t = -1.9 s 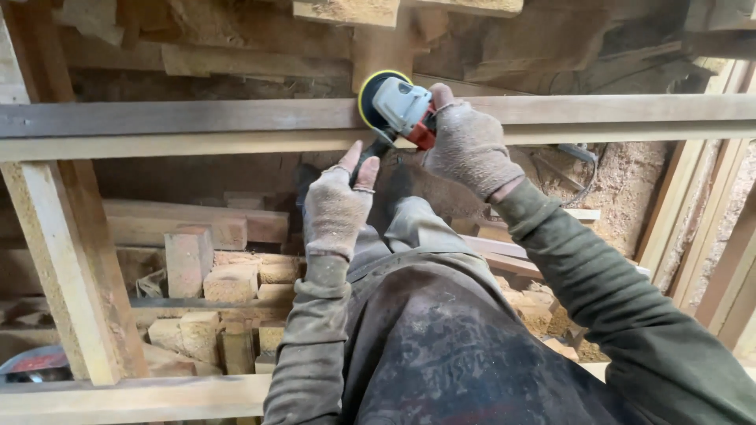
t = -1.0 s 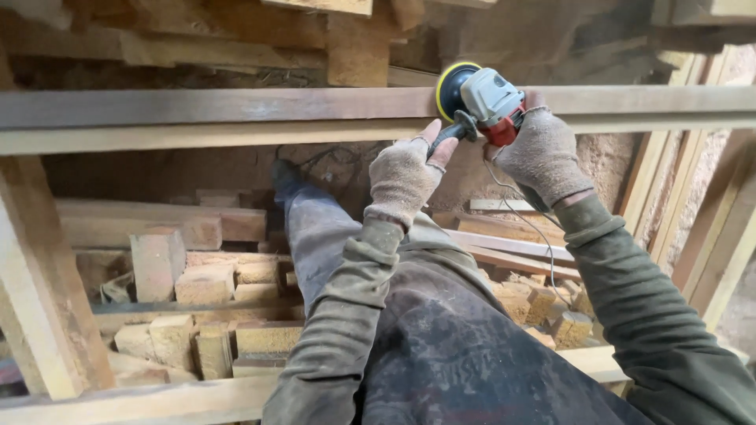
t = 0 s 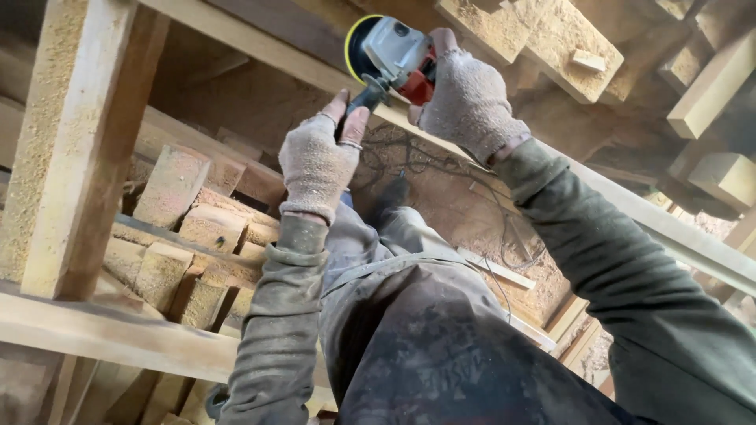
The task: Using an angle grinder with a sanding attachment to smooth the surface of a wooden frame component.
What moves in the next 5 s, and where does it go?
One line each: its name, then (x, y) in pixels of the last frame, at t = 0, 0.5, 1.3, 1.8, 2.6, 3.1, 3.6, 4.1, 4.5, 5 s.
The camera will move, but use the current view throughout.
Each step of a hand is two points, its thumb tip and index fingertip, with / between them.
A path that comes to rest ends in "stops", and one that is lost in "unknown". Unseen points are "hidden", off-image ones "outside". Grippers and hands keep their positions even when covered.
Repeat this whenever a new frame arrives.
angle grinder with yellow sanding pad: (396, 54) (549, 142) (475, 115) (417, 80) (594, 176) (493, 113) (289, 4) outside outside outside
left hand: (363, 112)/(344, 93) (512, 175)/(496, 153) (441, 161)/(423, 139) (384, 135)/(367, 114) (555, 199)/(539, 176) (455, 153)/(436, 132) (262, 72)/(249, 57) outside (200, 40)/(184, 20) outside
right hand: (417, 104)/(436, 53) (542, 189)/(576, 149) (481, 164)/(508, 120) (439, 125)/(455, 85) (573, 213)/(609, 192) (491, 164)/(522, 120) (328, 66)/(336, 2) outside (254, 30)/outside outside

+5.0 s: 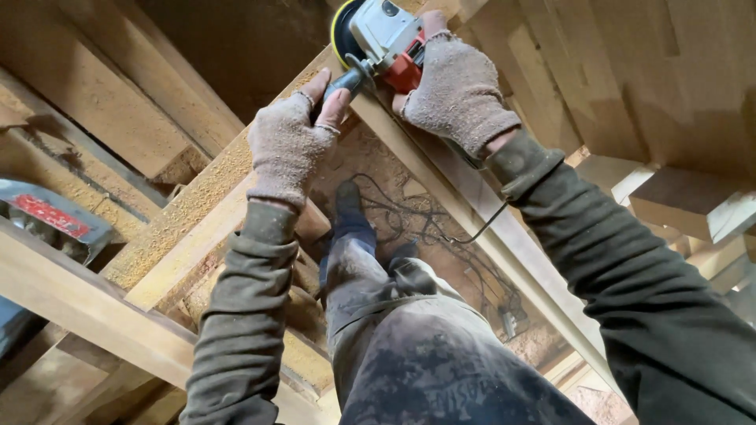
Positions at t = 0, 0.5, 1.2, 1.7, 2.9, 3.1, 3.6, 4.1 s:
angle grinder with yellow sanding pad: (385, 35) (466, 160) (557, 267) (484, 180) (522, 257) (483, 220) (480, 227) (511, 250)
long rebated wooden frame piece: (520, 242) (520, 242) (520, 242) (520, 242) (512, 285) (490, 273) stops
left hand: (344, 96)/(325, 75) (429, 209)/(414, 182) (519, 291)/(510, 264) (443, 210)/(439, 179) (365, 63)/(345, 23) (403, 162)/(387, 159) (435, 222)/(438, 201) (467, 242)/(475, 222)
right hand: (399, 97)/(423, 35) (468, 211)/(496, 170) (537, 301)/(575, 278) (473, 217)/(507, 192) (505, 289)/(533, 282) (466, 260)/(495, 247) (466, 253)/(485, 257) (481, 272)/(511, 271)

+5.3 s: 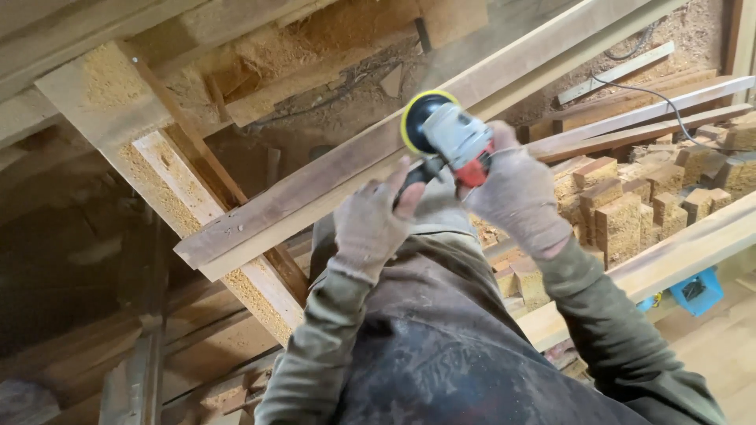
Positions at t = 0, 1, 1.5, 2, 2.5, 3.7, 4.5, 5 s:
angle grinder with yellow sanding pad: (452, 137) (450, 154) (477, 133) (552, 84) (499, 111) (517, 115) (355, 197) (398, 169)
left hand: (420, 191)/(406, 163) (425, 206)/(412, 180) (452, 188)/(438, 159) (513, 138)/(498, 105) (470, 166)/(456, 136) (489, 164)/(474, 135) (347, 257)/(328, 232) (374, 225)/(355, 197)
right hand: (459, 179)/(477, 143) (465, 195)/(481, 154) (484, 180)/(507, 141) (544, 129)/(575, 99) (503, 157)/(527, 122) (519, 156)/(549, 114) (384, 231)/(390, 192) (413, 211)/(430, 165)

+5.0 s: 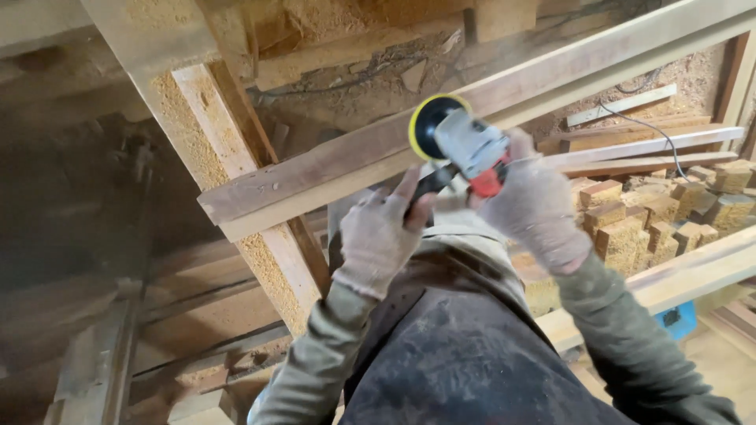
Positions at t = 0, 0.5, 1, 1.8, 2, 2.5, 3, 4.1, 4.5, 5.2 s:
angle grinder with yellow sanding pad: (468, 144) (325, 219) (356, 202) (331, 208) (393, 173) (294, 217) (249, 228) (230, 227) (320, 198) (264, 241)
left hand: (433, 200)/(416, 168) (315, 280)/(292, 252) (334, 264)/(318, 237) (315, 272)/(293, 241) (365, 235)/(348, 205) (283, 282)/(260, 255) (248, 295)/(220, 268) (234, 292)/(209, 266) (300, 264)/(283, 232) (262, 305)/(238, 280)
right hand: (473, 191)/(498, 146) (354, 244)/(360, 203) (383, 245)/(389, 192) (364, 244)/(370, 189) (409, 221)/(424, 181) (328, 255)/(329, 189) (297, 263)/(274, 201) (269, 270)/(261, 197) (352, 238)/(358, 173) (304, 278)/(295, 212)

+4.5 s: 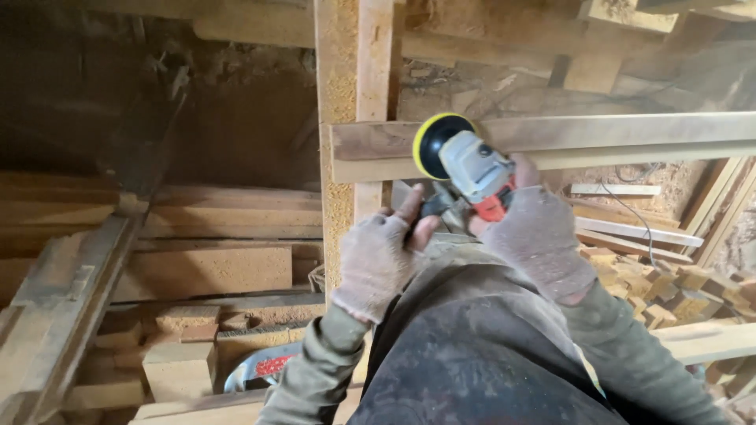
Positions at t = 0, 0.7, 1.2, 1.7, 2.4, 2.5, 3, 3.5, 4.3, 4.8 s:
angle grinder with yellow sanding pad: (471, 166) (393, 192) (428, 192) (515, 178) (396, 185) (397, 183) (464, 177) (432, 171) (563, 164) (558, 160)
left hand: (433, 223)/(422, 188) (367, 254)/(352, 222) (397, 251)/(384, 218) (475, 228)/(461, 194) (369, 251)/(353, 218) (369, 250)/(352, 219) (430, 232)/(419, 202) (401, 231)/(387, 197) (523, 204)/(516, 171) (519, 202)/(509, 170)
right hand: (476, 215)/(512, 156) (417, 240)/(434, 173) (438, 244)/(467, 178) (513, 221)/(544, 188) (418, 234)/(428, 167) (416, 232)/(428, 166) (469, 227)/(502, 166) (444, 217)/(470, 158) (558, 206)/(589, 175) (540, 199)/(588, 173)

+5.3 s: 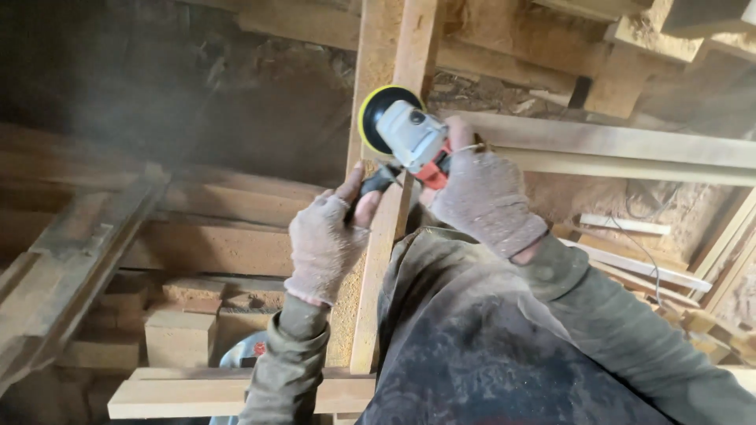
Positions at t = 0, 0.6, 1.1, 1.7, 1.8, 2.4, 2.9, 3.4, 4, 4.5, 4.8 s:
angle grinder with yellow sanding pad: (410, 136) (537, 149) (675, 168) (614, 163) (645, 159) (665, 166) outside (741, 196) outside outside (714, 179)
left hand: (378, 197)/(363, 162) (495, 190)/(484, 161) (634, 193)/(613, 163) (576, 195)/(562, 167) (614, 189)/(597, 163) (627, 189)/(607, 162) (751, 198)/(734, 170) (702, 235)/(695, 204) (721, 218)/(720, 192) (719, 214)/(722, 187) (675, 217)/(674, 188)
right hand: (432, 186)/(449, 128) (529, 200)/(566, 154) (647, 204)/(682, 191) (609, 203)/(629, 181) (629, 200)/(656, 182) (649, 206)/(684, 186) outside (743, 237)/outside (749, 230)/outside (749, 231)/outside (719, 227)/(755, 190)

